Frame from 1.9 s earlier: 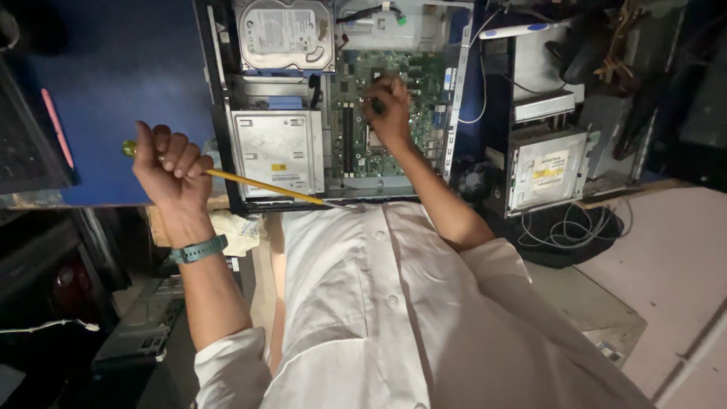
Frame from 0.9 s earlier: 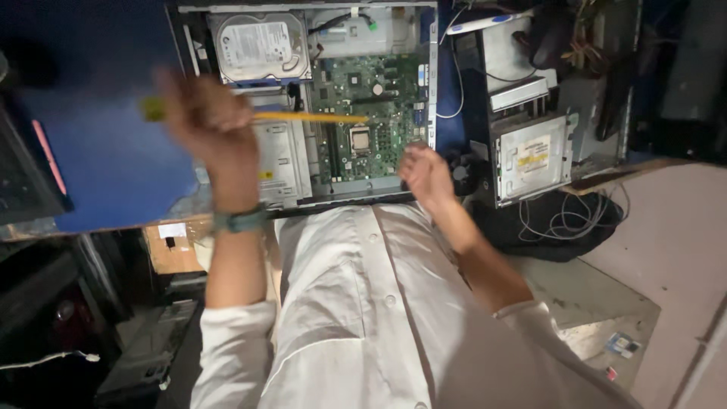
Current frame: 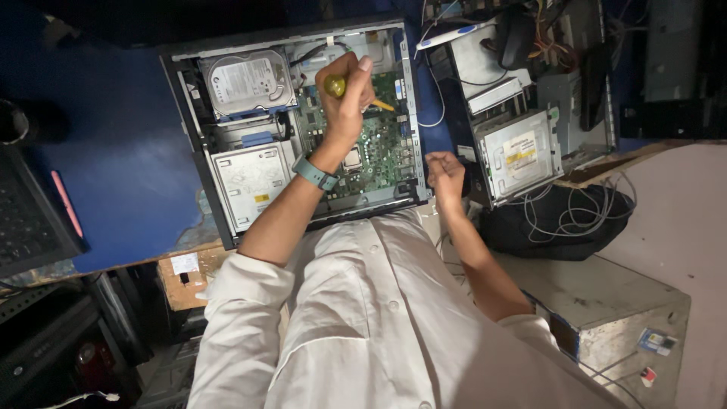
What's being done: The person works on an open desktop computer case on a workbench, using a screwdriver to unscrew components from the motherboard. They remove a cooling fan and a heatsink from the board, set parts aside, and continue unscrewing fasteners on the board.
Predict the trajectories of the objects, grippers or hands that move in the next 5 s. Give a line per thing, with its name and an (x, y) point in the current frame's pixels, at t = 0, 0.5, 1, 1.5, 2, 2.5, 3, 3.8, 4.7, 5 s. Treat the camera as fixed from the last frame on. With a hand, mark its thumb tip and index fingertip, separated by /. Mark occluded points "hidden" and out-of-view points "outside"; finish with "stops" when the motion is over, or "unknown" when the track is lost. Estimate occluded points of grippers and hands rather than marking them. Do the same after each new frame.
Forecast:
long yellow screwdriver: (361, 97) (366, 96) (371, 96) (373, 97) (379, 98) (415, 96) (424, 100) (439, 106) (225, 216) (147, 281)
left hand: (365, 63)/(355, 90) (375, 64)/(365, 91) (383, 66)/(373, 92) (392, 67)/(378, 95) (397, 72)/(383, 98) (455, 81)/(415, 93) (479, 46)/(474, 67) (481, 101)/(440, 109) (34, 274)/(89, 283) outside/(21, 396)
right hand: (429, 155)/(429, 155) (425, 156)/(424, 155) (424, 157)/(423, 156) (425, 157)/(423, 156) (425, 156)/(424, 155) (409, 152)/(425, 142) (408, 145)/(423, 128) (409, 145)/(419, 135) (425, 125)/(414, 135) (401, 121)/(408, 117)

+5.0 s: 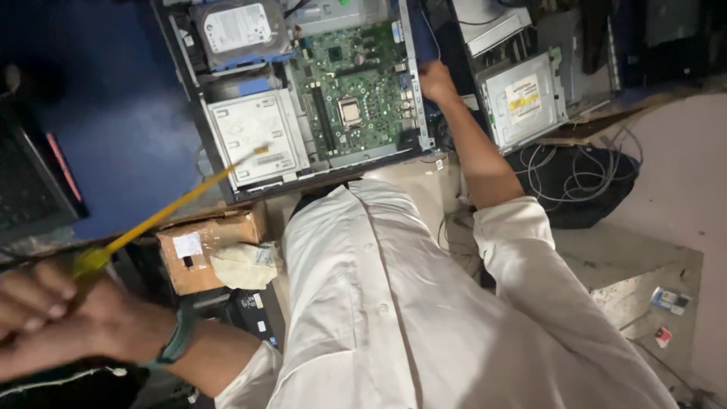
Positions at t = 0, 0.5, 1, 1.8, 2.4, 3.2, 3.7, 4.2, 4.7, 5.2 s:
long yellow screwdriver: (148, 224) (155, 264) (162, 301) (238, 275) (231, 267) (230, 249) (247, 243) (265, 255) (258, 249) (260, 250)
black CPU fan with heatsink: (464, 127) (464, 127) (454, 131) (432, 103) (363, 104) (348, 100) (358, 98) stops
dark smartphone: (596, 32) (596, 32) (596, 32) (596, 32) (596, 32) (596, 32) (599, 20) (597, 15) (595, 23) (599, 23)
left hand: outside/(22, 329) (114, 210)/(139, 230) (237, 169)/(219, 162) (316, 160)/(312, 149) (320, 167)/(316, 161) (323, 156)/(322, 153) (329, 149)/(330, 144) (324, 148)/(323, 144) (326, 139)/(324, 134) (324, 144)/(326, 140)
right hand: (400, 65)/(407, 63) (417, 161)/(421, 144) (430, 152)/(460, 99) (440, 129)/(446, 64) (357, 134)/(356, 78) (341, 129)/(362, 66) outside (590, 0)/(619, 3) (588, 9)/(623, 14) (587, 20)/(610, 10)

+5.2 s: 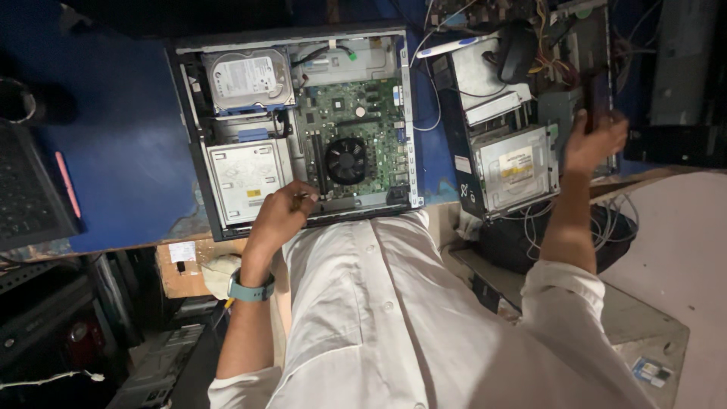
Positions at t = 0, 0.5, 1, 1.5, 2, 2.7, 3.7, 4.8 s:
long yellow screwdriver: (231, 301) (232, 298) (303, 245) (415, 161) (475, 177) (482, 178) (449, 188) (443, 189)
black CPU fan with heatsink: (346, 161) (346, 161) (346, 161) (346, 161) (344, 162) (334, 166) (329, 161) (333, 112)
left hand: (308, 201)/(312, 195) (308, 203)/(313, 195) (301, 182)/(302, 173) (484, 284)/(505, 253) (333, 160)/(322, 131) (320, 161)/(317, 141) (314, 158)/(311, 136) (320, 113)/(314, 95)
right hand: (583, 103)/(607, 96) (578, 119)/(591, 104) (600, 93)/(618, 80) (485, 229)/(423, 181) (494, 174)/(474, 185) (501, 175)/(480, 192) (435, 167)/(435, 164) (429, 167)/(427, 165)

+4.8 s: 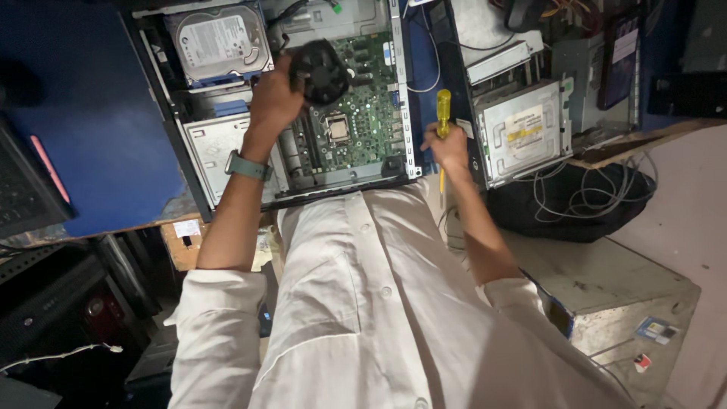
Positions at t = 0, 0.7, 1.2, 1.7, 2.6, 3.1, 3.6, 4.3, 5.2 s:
long yellow screwdriver: (443, 153) (512, 139) (340, 126) (251, 130) (347, 174) (392, 199) (424, 188) (410, 206) (423, 209)
black CPU fan with heatsink: (319, 74) (338, 126) stops
left hand: (303, 77)/(296, 56) (333, 113)/(322, 83) (339, 165)/(344, 165) (265, 169)/(288, 169) (341, 212)/(350, 204) (344, 213)/(357, 198) (277, 140)/(272, 114) (301, 153)/(291, 127) (324, 160)/(319, 144)
right hand: (427, 130)/(426, 129) (490, 129)/(476, 118) (498, 67)/(477, 41) (356, 188)/(360, 186) (349, 218)/(346, 211) (379, 216)/(355, 188) (440, 209)/(430, 182) (437, 225)/(427, 202) (456, 231)/(441, 210)

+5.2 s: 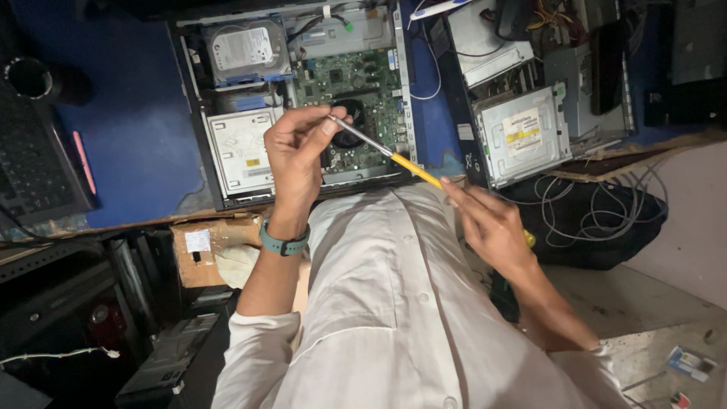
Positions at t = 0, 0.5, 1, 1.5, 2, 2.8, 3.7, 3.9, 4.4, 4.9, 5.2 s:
long yellow screwdriver: (426, 176) (465, 216) (481, 235) (486, 221) (478, 196) (434, 182) (429, 182) (429, 182) (425, 182) (444, 182) (426, 184)
left hand: (331, 124)/(327, 109) (385, 147)/(389, 131) (398, 186)/(401, 169) (364, 171)/(365, 154) (378, 167)/(386, 154) (378, 163)/(389, 156) (375, 165)/(390, 155) (376, 164)/(389, 155) (375, 169)/(379, 152) (448, 195)/(457, 174) (450, 201)/(458, 179)
right hand: (460, 205)/(444, 178) (470, 225)/(469, 208) (486, 242)/(477, 225) (486, 230)/(477, 214) (473, 198)/(470, 195) (428, 184)/(423, 184) (420, 184)/(421, 189) (417, 183)/(420, 188) (413, 184)/(415, 186) (415, 180)/(409, 175) (405, 180)/(400, 172)

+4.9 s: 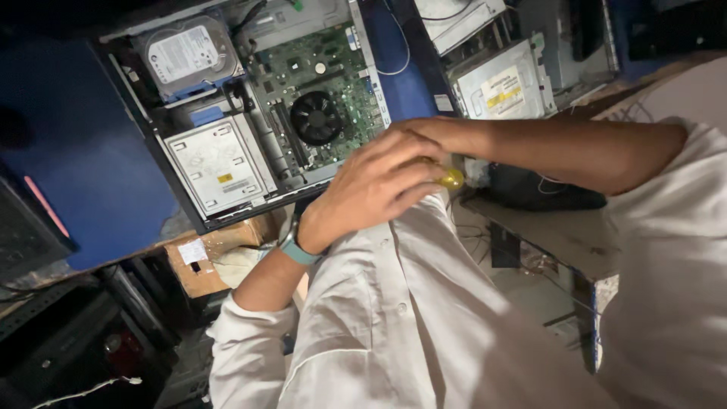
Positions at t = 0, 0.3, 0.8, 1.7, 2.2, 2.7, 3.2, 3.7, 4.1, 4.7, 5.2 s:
long yellow screwdriver: (432, 169) (413, 174) (411, 158) (420, 165) (401, 158) (410, 154) (412, 146) (405, 142) (403, 146) (404, 153) (403, 147)
left hand: (438, 194)/(444, 172) (441, 198)/(446, 175) (415, 180)/(409, 133) (422, 194)/(421, 159) (419, 170)/(413, 142) (421, 148)/(425, 130) (429, 144)/(439, 125) (432, 144)/(425, 135) (433, 146)/(421, 142) (429, 147)/(429, 135) (432, 146)/(429, 134)
right hand: (400, 164)/(394, 159) (390, 166)/(384, 158) (461, 134)/(450, 128) (411, 187)/(441, 162) (444, 172)/(419, 167) (417, 172)/(411, 155) (440, 186)/(409, 163) (424, 166)/(422, 149) (420, 171)/(417, 150) (413, 178)/(406, 150) (421, 172)/(416, 154)

